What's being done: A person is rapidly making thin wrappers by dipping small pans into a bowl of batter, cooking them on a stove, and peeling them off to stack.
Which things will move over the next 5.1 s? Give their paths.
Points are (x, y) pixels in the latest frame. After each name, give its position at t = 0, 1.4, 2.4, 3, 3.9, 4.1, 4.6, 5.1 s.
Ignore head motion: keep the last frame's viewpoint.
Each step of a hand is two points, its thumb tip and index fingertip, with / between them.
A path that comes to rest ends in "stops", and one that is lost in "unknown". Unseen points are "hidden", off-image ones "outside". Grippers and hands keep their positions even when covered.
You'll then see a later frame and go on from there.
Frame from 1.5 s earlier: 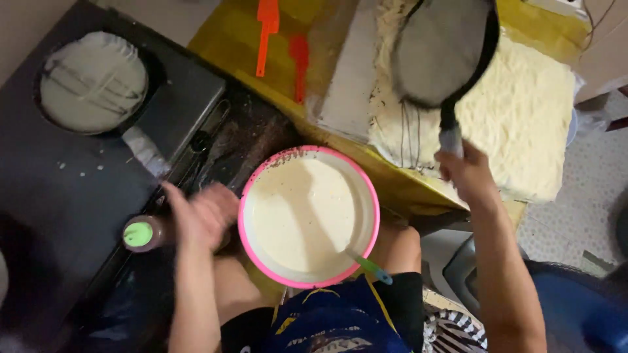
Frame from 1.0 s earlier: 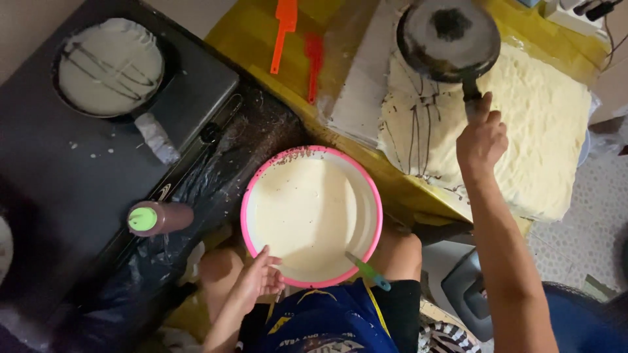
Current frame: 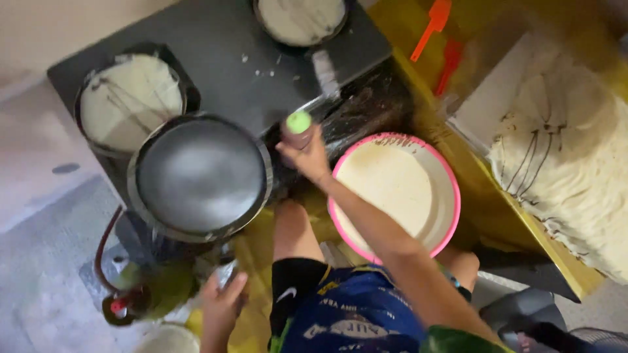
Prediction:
small black frying pan with taped handle: (200, 176) (267, 146) (380, 207) (388, 193) (379, 177) (402, 170) (421, 218) (434, 211)
squeeze bottle of brown sauce with green cap: (297, 134) (399, 157) (291, 132) stops
metal ladle with green handle: (426, 257) (426, 257) (413, 230) (438, 227) (432, 201) (438, 222) (434, 215) (469, 204)
left hand: (241, 277)/(240, 278) (283, 248)/(285, 244) (338, 245)/(318, 256) (339, 219)/(325, 228) (348, 239)/(351, 247) (363, 239)/(362, 245) (374, 237)/(358, 243) (373, 264)/(369, 271)
right hand: (285, 148)/(308, 121) (384, 165)/(406, 140) (444, 246)/(445, 248) (480, 268)/(491, 258) (483, 257)/(483, 233) (495, 279)/(494, 257) (466, 261)/(474, 247) (501, 268)/(511, 244)

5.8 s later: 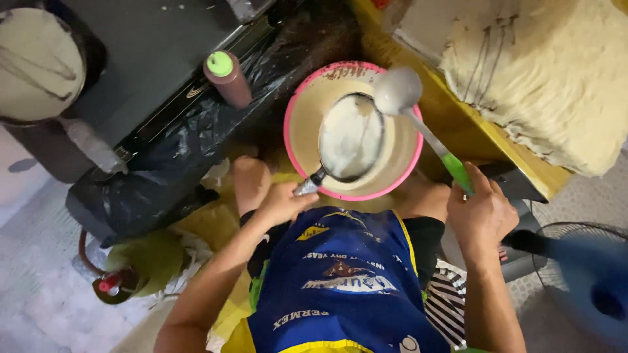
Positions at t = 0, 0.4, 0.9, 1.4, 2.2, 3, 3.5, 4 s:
small black frying pan with taped handle: (351, 137) (346, 132) (345, 121) (358, 123) (27, 76) (30, 92) stops
small black frying pan with taped handle: (34, 65) (34, 65) (34, 65) (34, 65) (198, 12) (417, 45) (503, 6) outside
metal ladle with green handle: (426, 134) (378, 182) (384, 188) (382, 191) (379, 195) stops
left hand: (313, 198)/(306, 199) (283, 186)/(271, 177) (292, 178)/(285, 173) (317, 197)/(315, 190) (76, 134)/(99, 143) unknown
right hand: (460, 187)/(470, 164) (400, 188)/(405, 186) (387, 198)/(396, 196) (100, 152)/(126, 162) (258, 96)/(280, 122) (428, 147)/(429, 151) (514, 80)/(533, 51) (556, 11)/outside

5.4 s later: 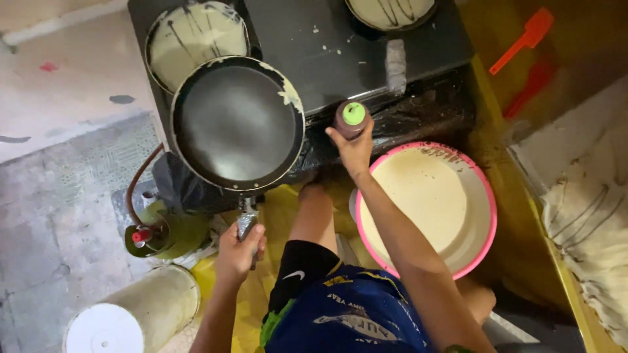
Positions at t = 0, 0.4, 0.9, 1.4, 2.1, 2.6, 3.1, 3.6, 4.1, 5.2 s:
small black frying pan with taped handle: (237, 124) (292, 134) (415, 209) (384, 182) (191, 130) (416, 180) (483, 346) outside outside outside
squeeze bottle of brown sauce with green cap: (351, 122) (389, 146) (438, 237) (467, 213) (331, 134) stops
dark red plastic spatula: (531, 86) (531, 86) (531, 86) (531, 86) (531, 86) (559, 120) outside outside outside hidden
left hand: (259, 223)/(257, 232) (290, 225)/(285, 243) (366, 263)/(354, 273) (336, 249)/(330, 260) (245, 247)/(261, 262) (371, 249)/(367, 255) (435, 344)/(416, 338) outside outside outside
right hand: (324, 130)/(362, 111) (364, 157)/(397, 122) (439, 255)/(451, 227) (443, 211)/(485, 193) (462, 124)/(464, 112) (521, 121)/(561, 115) outside outside outside outside

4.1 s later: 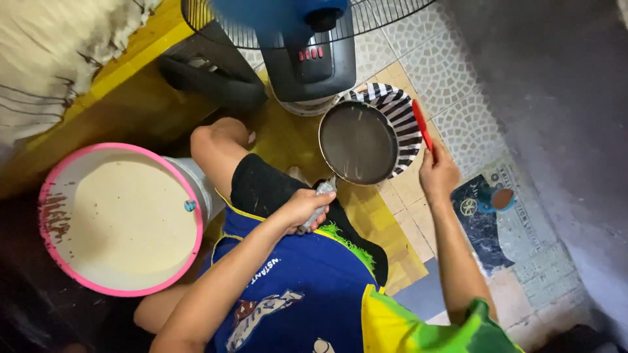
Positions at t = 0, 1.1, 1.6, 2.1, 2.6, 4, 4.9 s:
small black frying pan with taped handle: (358, 142) (390, 160) (45, 254) (63, 312) (80, 303) (80, 280) (100, 266)
metal ladle with green handle: (189, 206) (189, 206) (189, 206) (189, 206) (163, 204) outside (106, 230)
dark red plastic spatula: (422, 125) hidden (115, 123) outside stops
left hand: (333, 194)/(326, 209) (326, 211)/(329, 232) (152, 326)/(159, 294) (168, 337)/(183, 329) (167, 320)/(182, 325) (174, 291)/(194, 283) (172, 293)/(188, 296)
right hand: (427, 152)/(431, 141) (406, 166)/(403, 160) (153, 146)/(138, 122) outside (205, 164)/(207, 160) (102, 266)/(50, 284) (191, 195)/(157, 183)

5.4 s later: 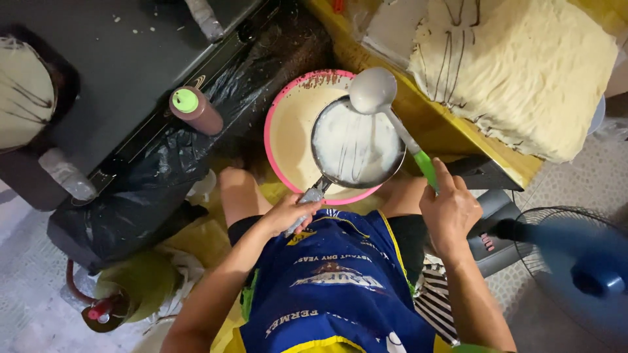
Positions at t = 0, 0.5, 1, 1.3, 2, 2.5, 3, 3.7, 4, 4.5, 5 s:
small black frying pan with taped handle: (357, 142) (327, 144) (323, 150) (304, 133) (256, 70) outside outside outside outside outside hidden
small black frying pan with taped handle: outside outside outside outside outside (381, 13) (506, 2) outside outside (86, 131) (224, 139)
squeeze bottle of brown sauce with green cap: (197, 111) (197, 111) (197, 111) (197, 111) (197, 111) (197, 111) (197, 111) (197, 111) (197, 111) (197, 111) (309, 118)
metal ladle with green handle: (401, 130) (402, 148) (368, 194) (364, 187) (371, 196) stops
left hand: (321, 203)/(312, 213) (294, 200)/(282, 202) (275, 194)/(273, 199) (269, 184)/(258, 190) (256, 140)/(262, 158) (212, 6)/(228, 23) (288, 139)/(320, 161) (329, 190)/(314, 200) (328, 144)/(316, 128) (186, 216)/(180, 215) (251, 228)/(243, 235)
right hand: (433, 189)/(437, 161) (430, 190)/(434, 172) (382, 203)/(381, 187) (372, 200)/(369, 187) outside (415, 103)/(402, 102) (473, 108)/(479, 99) (515, 11)/outside (374, 89)/(388, 70) (201, 141)/(224, 90) (282, 135)/(310, 91)

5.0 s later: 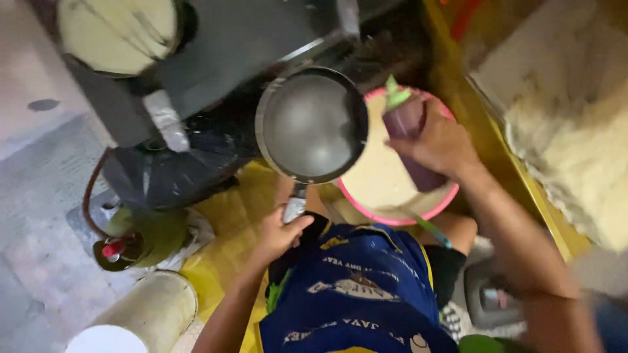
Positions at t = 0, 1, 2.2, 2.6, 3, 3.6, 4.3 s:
small black frying pan with taped handle: (312, 125) (393, 147) (390, 156) (403, 148) (402, 143) (387, 138) (414, 168)
squeeze bottle of brown sauce with green cap: (414, 137) (476, 185) (314, 82) stops
metal ladle with green handle: (426, 226) (426, 226) (423, 191) (466, 200) (444, 180) (467, 161) (456, 177)
left hand: (313, 220)/(298, 222) (359, 222)/(344, 224) (350, 207)/(327, 214) (346, 189)/(328, 183) (358, 176)/(344, 185) (351, 200)/(350, 208) (381, 188)/(365, 196)
right hand: (386, 146)/(423, 111) (451, 180)/(486, 155) (448, 212)/(449, 211) (503, 236)/(512, 230) (481, 232)/(485, 206) (508, 218)/(512, 192) (485, 227)/(494, 208)

